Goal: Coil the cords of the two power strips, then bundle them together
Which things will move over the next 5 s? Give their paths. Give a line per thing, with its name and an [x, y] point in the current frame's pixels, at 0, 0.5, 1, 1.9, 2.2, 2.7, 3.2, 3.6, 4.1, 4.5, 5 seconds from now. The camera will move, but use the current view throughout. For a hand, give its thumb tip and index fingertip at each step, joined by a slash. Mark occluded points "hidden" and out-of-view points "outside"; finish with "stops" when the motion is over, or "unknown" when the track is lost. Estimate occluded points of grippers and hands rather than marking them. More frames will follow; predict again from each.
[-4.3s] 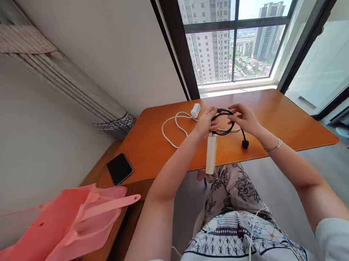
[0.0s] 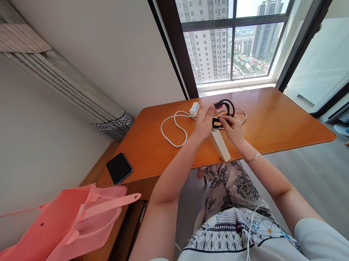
cream power strip with black cord: [221, 145] [217, 145] [218, 147] [219, 148] [219, 148] [218, 146] [223, 140] [220, 142] [235, 121] [233, 120] [235, 116]
left hand: [214, 104]/[218, 108] [203, 95]/[204, 113] [204, 97]/[204, 113] [206, 98]/[206, 113] [207, 96]/[208, 113] [199, 95]/[201, 114] [197, 100]/[200, 114] [199, 106]/[203, 115] [217, 110]/[215, 124] [211, 113]/[216, 125] [218, 118]/[222, 128]
right hand: [219, 118]/[217, 117] [236, 110]/[222, 111] [230, 113]/[226, 110] [230, 114]/[222, 116] [229, 109]/[224, 113] [223, 142]/[215, 140] [231, 151]/[227, 138] [233, 152]/[224, 148] unknown

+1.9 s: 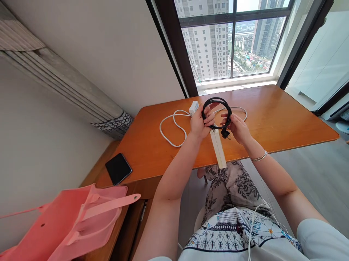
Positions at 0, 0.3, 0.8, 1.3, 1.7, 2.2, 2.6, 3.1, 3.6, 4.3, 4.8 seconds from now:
cream power strip with black cord: [218, 148] [219, 149] [218, 146] [223, 140] [220, 142] [235, 120] [233, 119] [235, 116] [238, 120] [237, 123] [252, 111]
left hand: [205, 97]/[205, 112] [205, 94]/[207, 113] [197, 93]/[200, 113] [195, 99]/[199, 114] [197, 105]/[202, 115] [216, 109]/[215, 124] [210, 112]/[216, 125] [217, 117]/[222, 127] [218, 117]/[221, 125] [210, 121]/[213, 124] [213, 124]/[216, 126]
right hand: [230, 114]/[222, 116] [229, 108]/[223, 112] [222, 142]/[215, 140] [231, 151]/[226, 138] [233, 153]/[224, 148] unknown

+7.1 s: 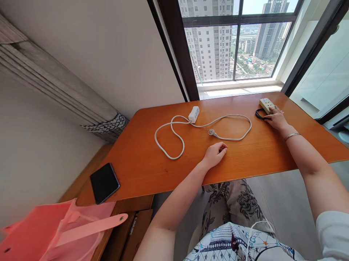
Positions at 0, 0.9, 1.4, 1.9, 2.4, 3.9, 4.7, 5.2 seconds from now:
white power strip with white cord: [194, 115] [194, 115] [194, 115] [195, 115] [194, 114] [197, 116] [199, 106] [190, 109]
left hand: [226, 150]/[227, 150] [226, 149]/[227, 151] [227, 149]/[227, 150] [221, 143]/[221, 142] [218, 142]/[217, 140] [177, 109]/[178, 117] [167, 99]/[179, 107] [151, 111]/[163, 113]
right hand: [265, 119]/[262, 118] [265, 114]/[261, 114] [256, 119]/[256, 113] [218, 142]/[220, 142] [222, 134]/[222, 135] [259, 127]/[259, 127] [195, 172]/[194, 161] [236, 160]/[240, 161]

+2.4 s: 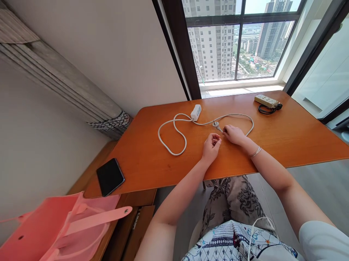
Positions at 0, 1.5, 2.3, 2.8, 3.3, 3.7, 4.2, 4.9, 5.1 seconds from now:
white power strip with white cord: [196, 112] [198, 114] [201, 104] [191, 107] [212, 121] [219, 124] [215, 124] [188, 113] [178, 120]
left hand: [219, 139]/[218, 138] [179, 107]/[180, 114] [170, 95]/[182, 103] [155, 106]/[166, 108] [214, 125]/[219, 128] [222, 127]/[224, 129] [215, 122]/[218, 127] [153, 118]/[151, 130] [163, 125]/[158, 137]
right hand: [223, 132]/[223, 133] [260, 125]/[259, 125] [196, 168]/[196, 158] [236, 156]/[240, 158] [230, 128]/[234, 134] [224, 129]/[219, 134] [209, 151]/[213, 144] [239, 147]/[249, 152] [252, 133]/[262, 140]

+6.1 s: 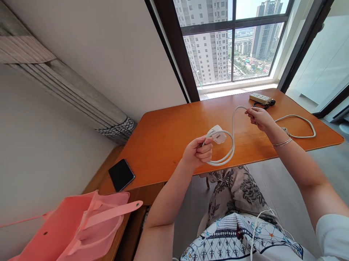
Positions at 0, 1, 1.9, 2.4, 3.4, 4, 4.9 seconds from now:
white power strip with white cord: [216, 135] [219, 136] [220, 134] [217, 135] [205, 131] [219, 141] [216, 136]
left hand: [208, 136]/[203, 144] [221, 138]/[219, 144] [210, 134]/[207, 143] [213, 138]/[211, 145] [198, 131]/[200, 138] [213, 147]/[210, 156] [230, 149]/[227, 153]
right hand: [242, 107]/[245, 114] [247, 119]/[244, 123] [236, 129]/[228, 138] [236, 131]/[233, 135] [230, 157]/[230, 168] [235, 151]/[248, 148] [239, 124]/[233, 128]

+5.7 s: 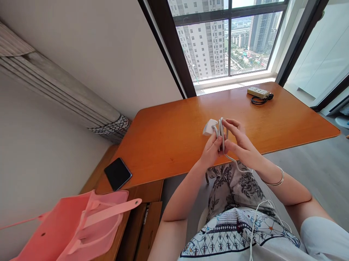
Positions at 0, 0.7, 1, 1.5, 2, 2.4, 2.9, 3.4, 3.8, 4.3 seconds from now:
white power strip with white cord: [210, 128] [210, 130] [212, 130] [212, 132] [211, 132] [210, 131] [212, 133] [204, 134] [214, 136] [224, 139]
left hand: [223, 135]/[224, 139] [205, 127]/[207, 133] [208, 129]/[208, 135] [203, 127]/[207, 136] [208, 129]/[209, 135] [209, 128]/[213, 134] [203, 129]/[206, 136] [189, 132]/[194, 140] [199, 137]/[204, 149] [220, 142]/[219, 150]
right hand: [223, 139]/[220, 120] [230, 138]/[225, 129] [228, 127]/[226, 113] [228, 126]/[221, 119] [230, 127]/[225, 117] [230, 127]/[226, 123] [230, 143]/[225, 131] [248, 160]/[255, 162] [257, 131]/[247, 127] [228, 139]/[221, 114]

